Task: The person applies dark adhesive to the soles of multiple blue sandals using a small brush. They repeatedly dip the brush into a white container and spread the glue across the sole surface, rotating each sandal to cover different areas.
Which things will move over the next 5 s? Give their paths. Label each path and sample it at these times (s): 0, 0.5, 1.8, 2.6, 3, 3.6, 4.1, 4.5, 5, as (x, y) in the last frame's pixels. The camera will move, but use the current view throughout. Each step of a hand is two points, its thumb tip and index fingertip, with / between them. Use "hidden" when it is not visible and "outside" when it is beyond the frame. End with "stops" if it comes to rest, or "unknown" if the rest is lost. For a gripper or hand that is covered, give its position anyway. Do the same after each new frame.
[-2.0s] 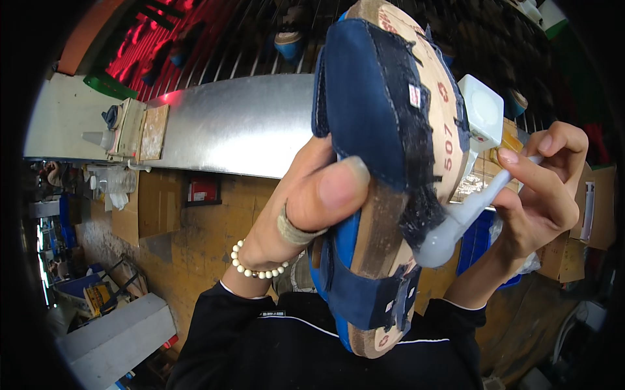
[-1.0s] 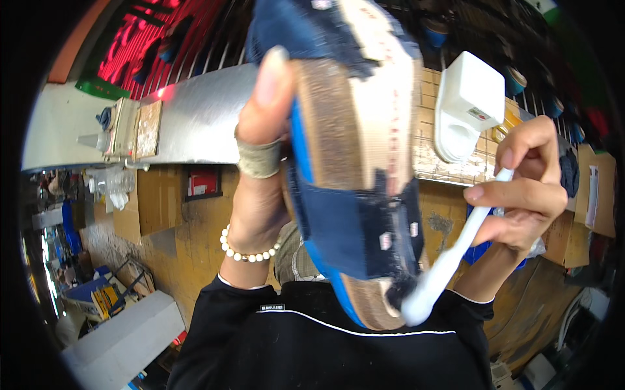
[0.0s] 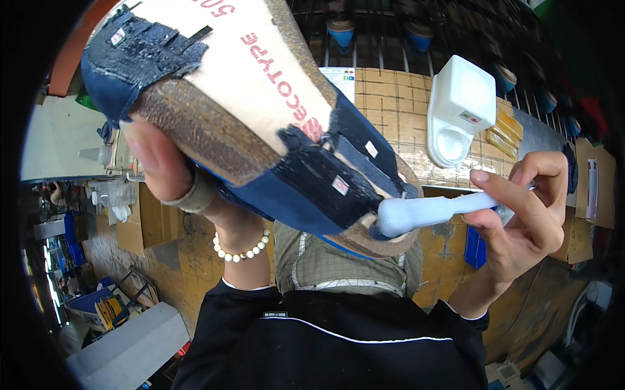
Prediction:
blue sandal with cork sole: (259, 122) (254, 131) (325, 161) (184, 135) (334, 115) (373, 152) (393, 162) (387, 165) (323, 136)
small white glue brush: (444, 208) (431, 253) (421, 231) (471, 166) (464, 150) (559, 93) (532, 170) (498, 226) (458, 158)
left hand: (212, 167)/(140, 125) (200, 149)/(124, 130) (222, 108)/(289, 60) (183, 159)/(130, 79) (321, 150)/(235, 37) (328, 242)/(285, 79) (337, 251)/(306, 100) (340, 228)/(308, 48) (320, 137)/(248, 58)
right hand: (449, 235)/(483, 172) (431, 255)/(466, 192) (417, 244)/(428, 191) (484, 173)/(487, 175) (465, 186)/(518, 126) (559, 132)/(585, 101) (532, 171)/(568, 105) (507, 214)/(545, 140) (479, 186)/(508, 135)

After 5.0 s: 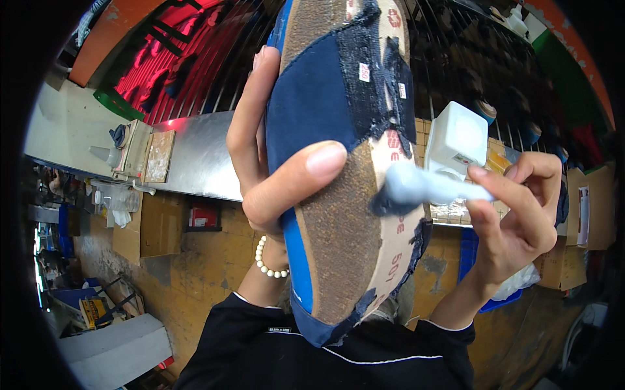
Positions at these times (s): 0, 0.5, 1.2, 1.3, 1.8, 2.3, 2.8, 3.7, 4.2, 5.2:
blue sandal with cork sole: (347, 166) (356, 184) (359, 187) (358, 187) (296, 173) (323, 166) (322, 181) (347, 193) (288, 167) (318, 183)
small white glue brush: (439, 188) (457, 215) (436, 267) (433, 275) (467, 202) (425, 247) (413, 201) (421, 276) (405, 230) (397, 251)
left hand: (343, 167)/(305, 106) (288, 155)/(384, 111) (289, 131)/(311, 74) (295, 127)/(295, 72) (302, 143)/(235, 101) (350, 142)/(287, 95) (349, 135)/(280, 92) (349, 123)/(315, 82) (298, 115)/(231, 84) (326, 142)/(295, 105)
right hand: (455, 209)/(480, 170) (456, 223)/(482, 168) (432, 263)/(468, 207) (426, 271)/(462, 219) (477, 208)/(486, 207) (416, 262)/(448, 213) (422, 227)/(454, 184) (413, 277)/(438, 220) (402, 258)/(438, 211) (397, 258)/(424, 215)

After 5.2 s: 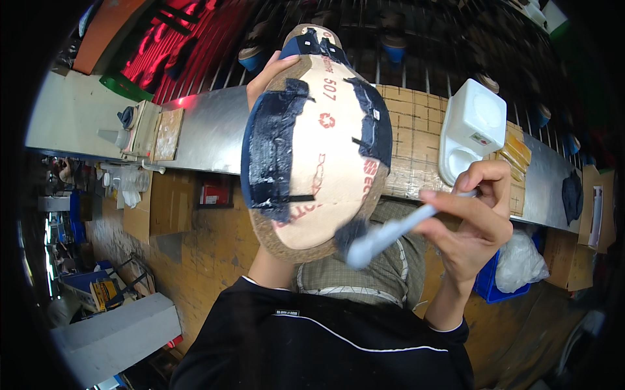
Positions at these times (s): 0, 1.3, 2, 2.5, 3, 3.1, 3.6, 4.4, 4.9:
blue sandal with cork sole: (314, 146) (218, 99) (202, 54) (197, 55) stops
blue sandal with cork sole: (253, 51) (253, 51) (253, 51) (247, 52) (204, 81) (220, 102) (222, 127) (360, 154) (384, 164)
small white glue brush: (402, 226) (468, 67) (459, 103) (464, 118) (483, 184) (480, 181) (475, 182) (427, 167) (457, 125)
left hand: (326, 105)/(293, 68) (221, 160)/(246, 104) (202, 64)/(217, 61) (253, 60)/(234, 47) (176, 99)/(210, 62) (181, 113)/(224, 72) (157, 124)/(232, 74) (316, 224)/(358, 136) (336, 306)/(387, 159)
right hand: (401, 234)/(433, 188) (464, 78)/(476, 69) (448, 111)/(459, 100) (459, 126)/(469, 113) (498, 198)/(504, 191) (489, 194)/(497, 187) (486, 195)/(494, 192) (432, 190)/(477, 146) (482, 160)/(512, 134)

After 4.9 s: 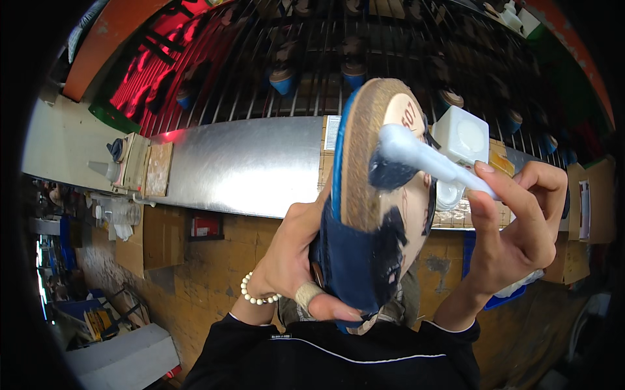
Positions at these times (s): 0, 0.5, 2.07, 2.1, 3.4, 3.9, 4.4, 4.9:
blue sandal with cork sole: (373, 205) (385, 209) (391, 238) (388, 238) (361, 231) (355, 237) (275, 187) (267, 179)
small white glue brush: (436, 166) (457, 214) (452, 272) (451, 272) (438, 247) (437, 280) (433, 241) (417, 280)
left hand: (341, 333)/(376, 200) (352, 339)/(367, 161) (346, 298)/(376, 200) (344, 293)/(375, 197) (312, 187)/(381, 148) (276, 125)/(362, 123) (181, 232)/(173, 176) (183, 246)/(168, 181)
right hand: (460, 195)/(487, 167) (463, 218)/(482, 172) (460, 260)/(479, 209) (460, 261)/(479, 210) (442, 247)/(462, 191) (440, 281)/(451, 228) (441, 258)/(468, 219) (421, 272)/(446, 232)

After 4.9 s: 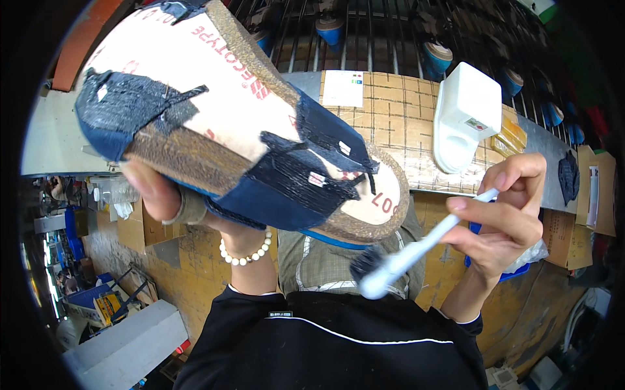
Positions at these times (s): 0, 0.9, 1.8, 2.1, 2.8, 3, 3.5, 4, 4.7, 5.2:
blue sandal with cork sole: (244, 127) (295, 154) (251, 105) (146, 85) (363, 114) (381, 123) (422, 143) (430, 162) (428, 173) (384, 173)
small white glue brush: (422, 246) (427, 265) (485, 166) (478, 165) (496, 199) (484, 160) (545, 117) (536, 178) (508, 236) (480, 261)
left hand: (163, 211)/(150, 146) (219, 130)/(225, 82) (135, 128)/(156, 76) (88, 215)/(110, 27) (330, 108)/(275, 23) (331, 165)/(271, 14) (376, 236)/(333, 61) (385, 232)/(356, 80) (413, 189)/(372, 55) (397, 128)/(315, 30)
right hand: (427, 236)/(457, 190) (425, 263)/(445, 211) (492, 185)/(502, 176) (484, 177)/(495, 174) (493, 224)/(534, 171) (481, 197)/(540, 141) (560, 166)/(590, 134) (543, 189)/(570, 119) (508, 236)/(536, 150) (480, 251)/(514, 172)

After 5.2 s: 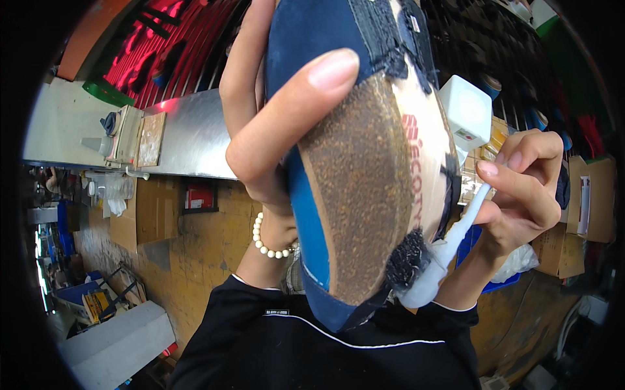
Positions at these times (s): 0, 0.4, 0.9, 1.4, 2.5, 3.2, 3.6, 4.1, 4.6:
blue sandal with cork sole: (356, 156) (347, 142) (329, 144) (331, 147) (360, 159) (352, 158) (302, 122) (294, 127) (314, 143)
small white glue brush: (451, 242) (469, 213) (429, 223) (429, 183) (440, 265) (436, 184) (426, 210) (402, 246) (417, 236)
left hand: (368, 123)/(306, 47) (361, 111)/(294, 57) (327, 85)/(266, 48) (367, 109)/(280, 47) (317, 78)/(303, 31) (318, 70)/(274, 22) (325, 81)/(223, 41) (297, 78)/(217, 49) (329, 73)/(260, 31)
right hand: (450, 233)/(480, 161) (473, 188)/(492, 138) (436, 231)/(469, 185) (443, 210)/(474, 163) (443, 259)/(475, 193) (439, 195)/(468, 154) (430, 234)/(466, 188) (400, 248)/(432, 204) (412, 236)/(445, 192)

